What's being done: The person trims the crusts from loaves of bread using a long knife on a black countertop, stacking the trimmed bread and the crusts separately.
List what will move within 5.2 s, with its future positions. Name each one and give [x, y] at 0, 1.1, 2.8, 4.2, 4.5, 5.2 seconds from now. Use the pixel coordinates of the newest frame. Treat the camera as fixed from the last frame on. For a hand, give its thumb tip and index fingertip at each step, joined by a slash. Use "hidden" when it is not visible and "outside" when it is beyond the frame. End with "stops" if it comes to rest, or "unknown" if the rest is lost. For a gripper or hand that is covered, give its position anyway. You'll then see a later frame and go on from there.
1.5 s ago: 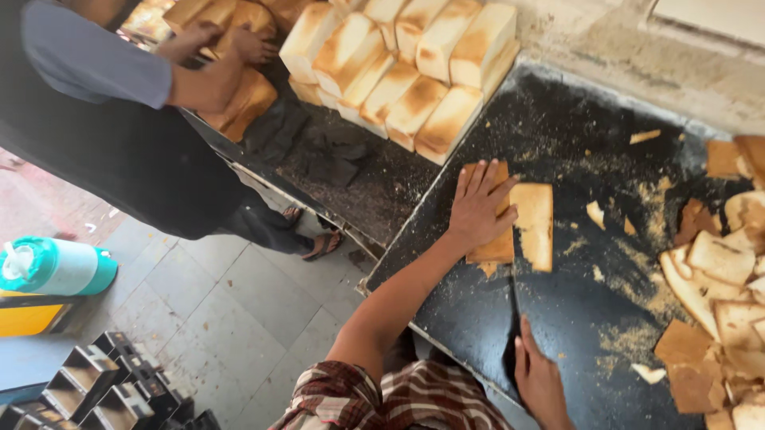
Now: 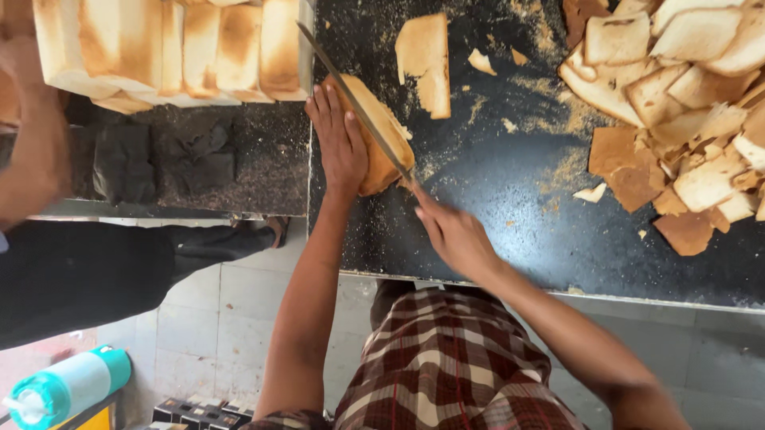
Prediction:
long knife with blue handle: [362, 113] [401, 153] [433, 140] [426, 159] [442, 155] [476, 108]
loaf of bread: [374, 134] [363, 133] [369, 126] hidden hidden [408, 137]
left hand: [347, 115]/[328, 86] [342, 113]/[322, 85] [403, 110]/[385, 67] unknown
right hand: [422, 217]/[418, 183] [431, 205]/[428, 179] [453, 183]/[451, 157] [452, 215]/[448, 190] [488, 233]/[488, 211] [503, 222]/[506, 193]

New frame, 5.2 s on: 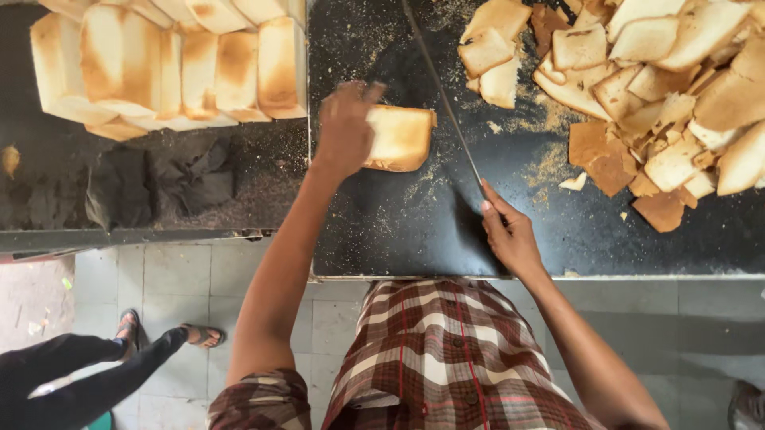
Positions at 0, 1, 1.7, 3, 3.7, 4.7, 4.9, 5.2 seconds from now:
long knife with blue handle: [448, 105] [422, 134] [417, 135] [436, 115] [403, 110] [418, 154] [400, 112] [404, 138]
loaf of bread: [388, 137] [361, 126] [363, 128] [373, 125] [373, 114] [373, 116] stops
left hand: [357, 129]/[361, 83] [388, 100]/[368, 86] [385, 101]/[369, 90] [369, 110]/[326, 91] [377, 92]/[365, 62] stops
right hand: [481, 207]/[482, 181] [455, 197]/[449, 173] [447, 189]/[441, 167] [459, 189]/[463, 160] [426, 186]/[429, 148] [445, 219]/[443, 186] [425, 184]/[426, 151] [437, 208]/[434, 178]

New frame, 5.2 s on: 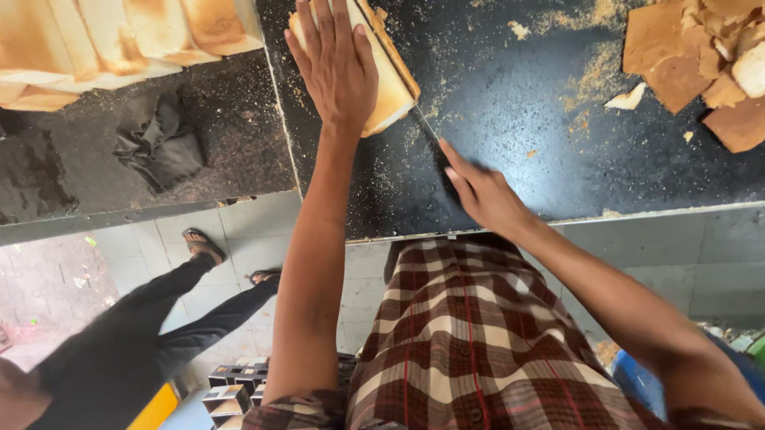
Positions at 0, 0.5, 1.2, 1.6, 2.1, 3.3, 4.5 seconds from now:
long knife with blue handle: [404, 90] [397, 78] [464, 112] [414, 28] [390, 67] [386, 79] [398, 82]
loaf of bread: [356, 68] [358, 72] [359, 59] [347, 68] [349, 48] [346, 55] [344, 59]
left hand: [356, 30]/outside [353, 31]/outside [336, 41]/outside [340, 70]/[287, 39] [342, 55]/[292, 24] [330, 28]/outside [326, 29]/outside
right hand: [452, 177]/[446, 138] [443, 158]/[438, 122] [516, 214]/[516, 184] [475, 158]/[480, 124] [448, 173]/[442, 126] [476, 194]/[455, 149] [440, 155]/[432, 113]

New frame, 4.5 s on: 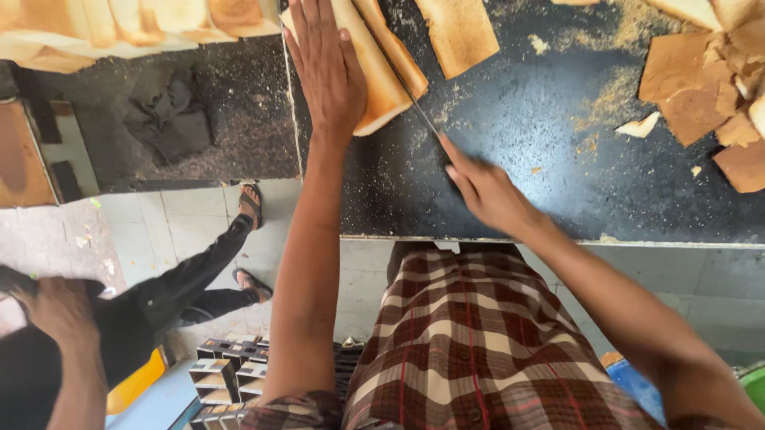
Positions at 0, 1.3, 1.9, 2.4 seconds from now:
long knife with blue handle: [409, 93] [425, 70] [406, 62] [394, 48]
loaf of bread: [356, 66] [373, 55] [372, 50] [365, 60]
left hand: [340, 35]/outside [364, 51]/[311, 27] [375, 25]/outside [365, 22]/outside
right hand: [445, 169]/[440, 127] [464, 182]/[470, 136] [447, 164]/[447, 118] [428, 133]/[425, 89]

